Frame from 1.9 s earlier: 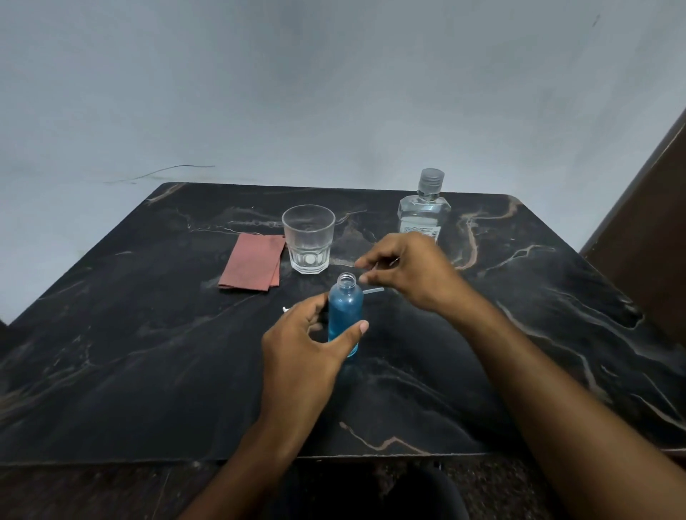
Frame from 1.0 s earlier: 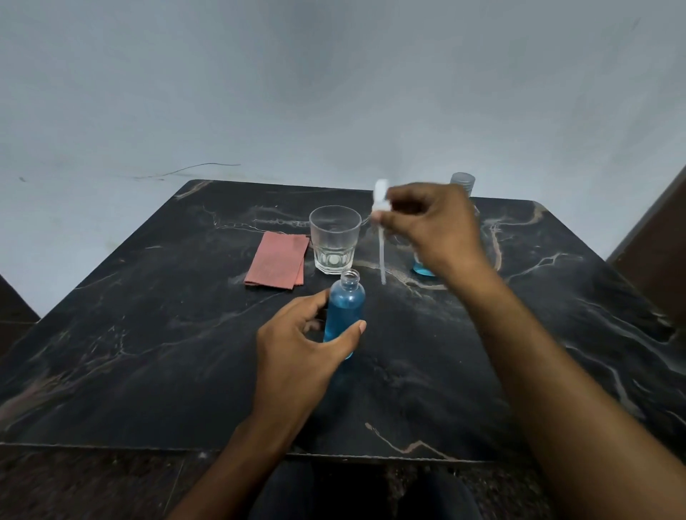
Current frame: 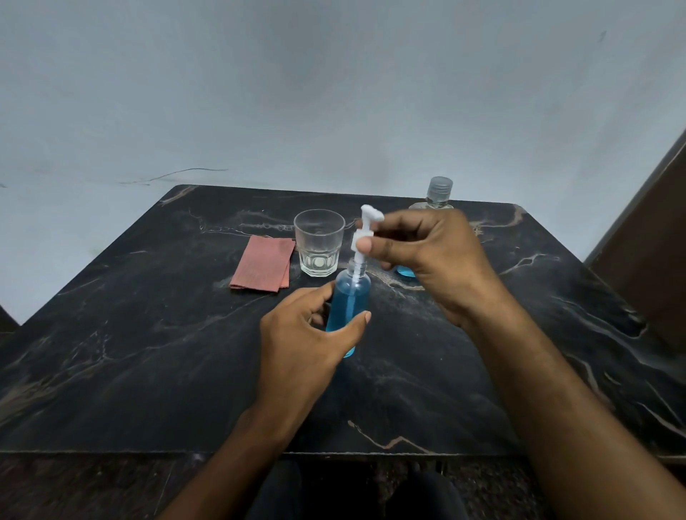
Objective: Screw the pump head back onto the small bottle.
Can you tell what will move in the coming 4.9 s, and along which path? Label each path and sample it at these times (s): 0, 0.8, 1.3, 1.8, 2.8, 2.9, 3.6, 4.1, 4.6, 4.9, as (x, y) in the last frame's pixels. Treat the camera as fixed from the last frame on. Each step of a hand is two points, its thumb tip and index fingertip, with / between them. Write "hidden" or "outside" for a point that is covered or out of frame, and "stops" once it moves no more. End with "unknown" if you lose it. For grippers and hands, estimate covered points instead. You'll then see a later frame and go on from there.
small clear bottle of blue liquid: (348, 311) (357, 311) (362, 311) (361, 310) (367, 310) (367, 308) (366, 313) stops
white pump head with tube: (363, 235) (369, 252) (375, 254) (376, 250) (379, 247) (380, 247) (378, 250) (384, 253) stops
left hand: (369, 315)/(354, 278) (378, 315)/(363, 290) (382, 315)/(371, 288) (382, 315)/(367, 291) (386, 310)/(371, 295) (388, 308)/(372, 290) (387, 313)/(372, 293) (389, 315)/(375, 300) stops
right hand: (362, 247)/(364, 232) (361, 271)/(369, 255) (375, 266)/(364, 253) (360, 271)/(381, 264) (354, 280)/(373, 242) (368, 267)/(370, 227) (367, 263)/(376, 247) (373, 270)/(382, 254) (380, 265)/(378, 254) (363, 275)/(384, 262)

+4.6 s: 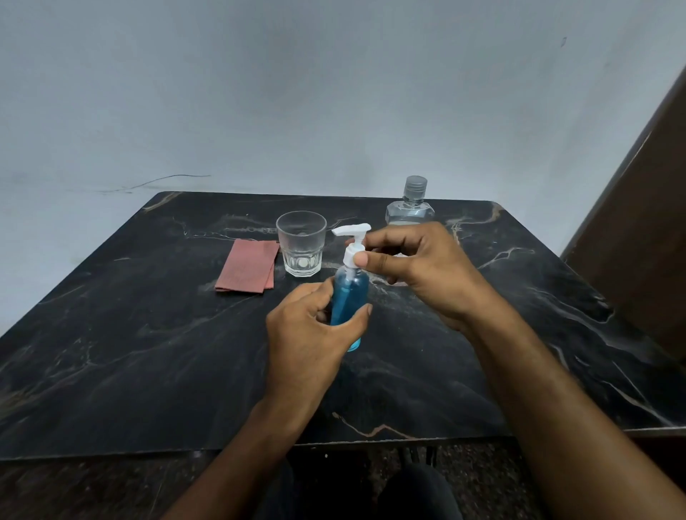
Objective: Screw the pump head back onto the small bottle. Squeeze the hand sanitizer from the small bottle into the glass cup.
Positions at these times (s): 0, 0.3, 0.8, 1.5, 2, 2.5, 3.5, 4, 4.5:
small clear bottle of blue liquid: (348, 306) (351, 308) (350, 307) (353, 308) (353, 309) (356, 307) (363, 310) (404, 304) (405, 307)
white pump head with tube: (356, 247) (360, 247) (360, 248) (360, 248) (358, 248) (364, 249) (368, 249) (412, 254) (413, 263)
left hand: (370, 306)/(353, 286) (370, 311)/(354, 291) (370, 312)/(354, 291) (370, 309)/(355, 288) (372, 307)/(355, 289) (378, 308)/(358, 281) (385, 315)/(363, 277) (348, 309)/(336, 274) (325, 265)/(259, 222)
right hand: (358, 260)/(356, 250) (341, 269)/(362, 257) (345, 267)/(363, 260) (343, 267)/(358, 258) (343, 273)/(354, 238) (334, 267)/(368, 261) (348, 294)/(360, 266) (391, 296)/(407, 247) (387, 318)/(409, 256)

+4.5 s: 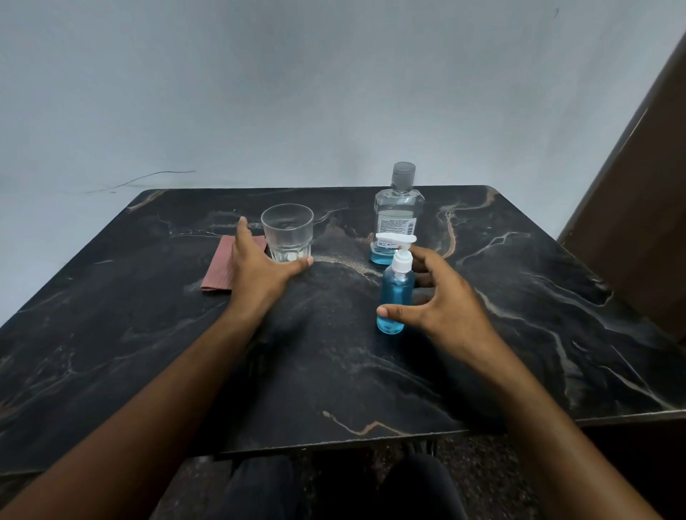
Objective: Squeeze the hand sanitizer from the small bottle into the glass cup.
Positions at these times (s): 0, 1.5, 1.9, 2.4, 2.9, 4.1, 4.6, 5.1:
small clear bottle of blue liquid: (394, 299) (423, 313) (422, 315) (414, 312) (413, 311) (407, 313) stops
white pump head with tube: (402, 253) (413, 249) (404, 264) (398, 272) (398, 272) (392, 275) stops
clear glass cup: (288, 236) (333, 294) stops
left hand: (313, 259)/(243, 218) (353, 323)/(322, 255) stops
right hand: (377, 311)/(398, 247) (396, 309)/(418, 226) (399, 319)/(393, 240) (390, 317)/(383, 255) (390, 316)/(384, 256) (385, 319)/(379, 261) (381, 319)/(378, 259) (379, 318)/(376, 256)

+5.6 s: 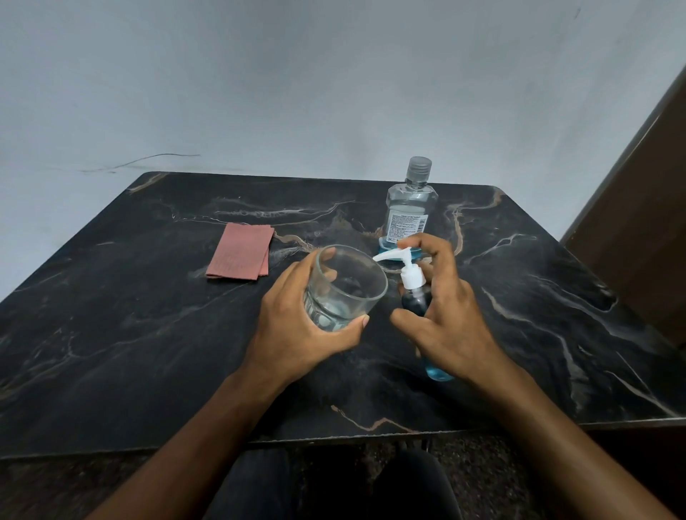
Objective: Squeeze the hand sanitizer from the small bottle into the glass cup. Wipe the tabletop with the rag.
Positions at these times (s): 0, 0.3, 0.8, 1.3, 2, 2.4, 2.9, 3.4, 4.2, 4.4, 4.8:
small clear bottle of blue liquid: (420, 310) (420, 310) (419, 312) (419, 314) (399, 305) (375, 255) (354, 233) stops
white pump head with tube: (409, 267) (408, 270) (407, 269) (409, 243) (401, 243) (392, 200) (362, 186) stops
clear glass cup: (342, 288) (342, 288) (342, 287) (324, 276) (304, 233) stops
folded pink rag: (240, 251) (240, 251) (240, 251) (240, 251) (240, 251) (240, 251) (240, 251) (240, 251) (238, 243) (241, 264) (358, 306)
left hand: (365, 322)/(332, 250) (366, 321)/(332, 250) (365, 319)/(331, 250) (351, 290)/(312, 242) (324, 238)/(289, 208) (318, 249)/(273, 206) (275, 247)/(262, 214) (271, 274)/(263, 233) (214, 254)/(211, 229) (219, 261)/(226, 238) (326, 317)/(320, 282)
right hand: (396, 312)/(396, 244) (397, 311)/(399, 251) (394, 315)/(395, 246) (393, 291)/(411, 206) (376, 296)/(413, 212) (358, 237)/(382, 198) (338, 214)/(358, 189) (353, 244)/(379, 189) (223, 264)/(239, 240) (233, 292)/(240, 273) (359, 337)/(356, 299)

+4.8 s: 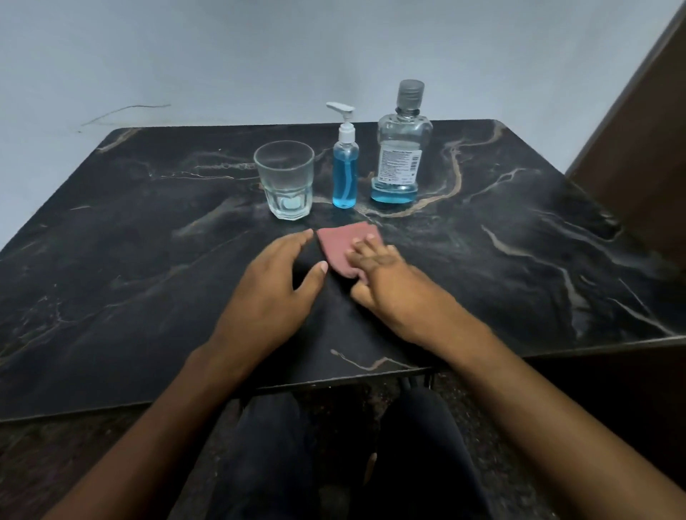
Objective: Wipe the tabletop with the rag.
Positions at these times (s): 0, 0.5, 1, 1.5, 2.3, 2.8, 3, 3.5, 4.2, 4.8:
folded pink rag: (349, 249) (324, 278) (316, 287) (377, 298) (286, 276) (287, 274) (332, 278) (361, 295) (438, 280) (381, 273)
left hand: (318, 264)/(310, 230) (296, 260)/(293, 228) (286, 272)/(287, 242) (291, 271)/(291, 239) (261, 268)/(259, 235) (263, 270)/(261, 237) (279, 273)/(272, 240) (314, 270)/(312, 235) (292, 273)/(291, 239) (231, 285)/(242, 235)
right hand: (355, 284)/(349, 246) (304, 335)/(297, 279) (282, 339)/(291, 281) (329, 330)/(358, 288) (270, 316)/(260, 278) (269, 314)/(257, 267) (322, 308)/(314, 267) (332, 327)/(325, 286) (405, 296)/(406, 261) (363, 291)/(365, 259)

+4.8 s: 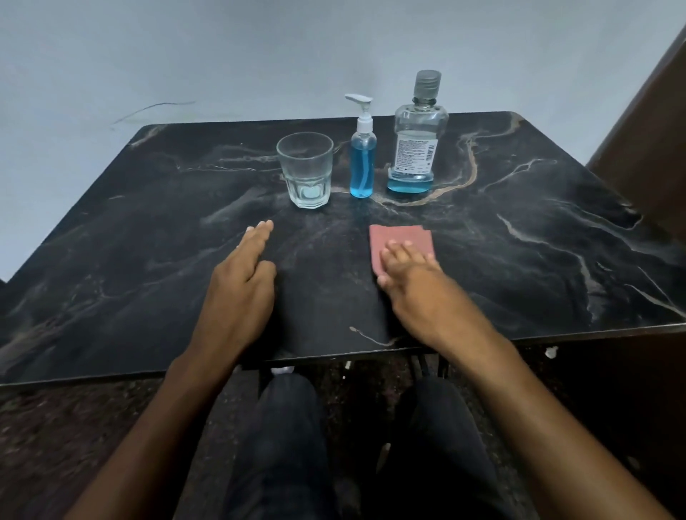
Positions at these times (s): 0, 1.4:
folded pink rag: (401, 250) (240, 174)
left hand: (258, 265)/(267, 218) (212, 195)/(207, 177)
right hand: (381, 274)/(383, 244) (239, 201)/(228, 186)

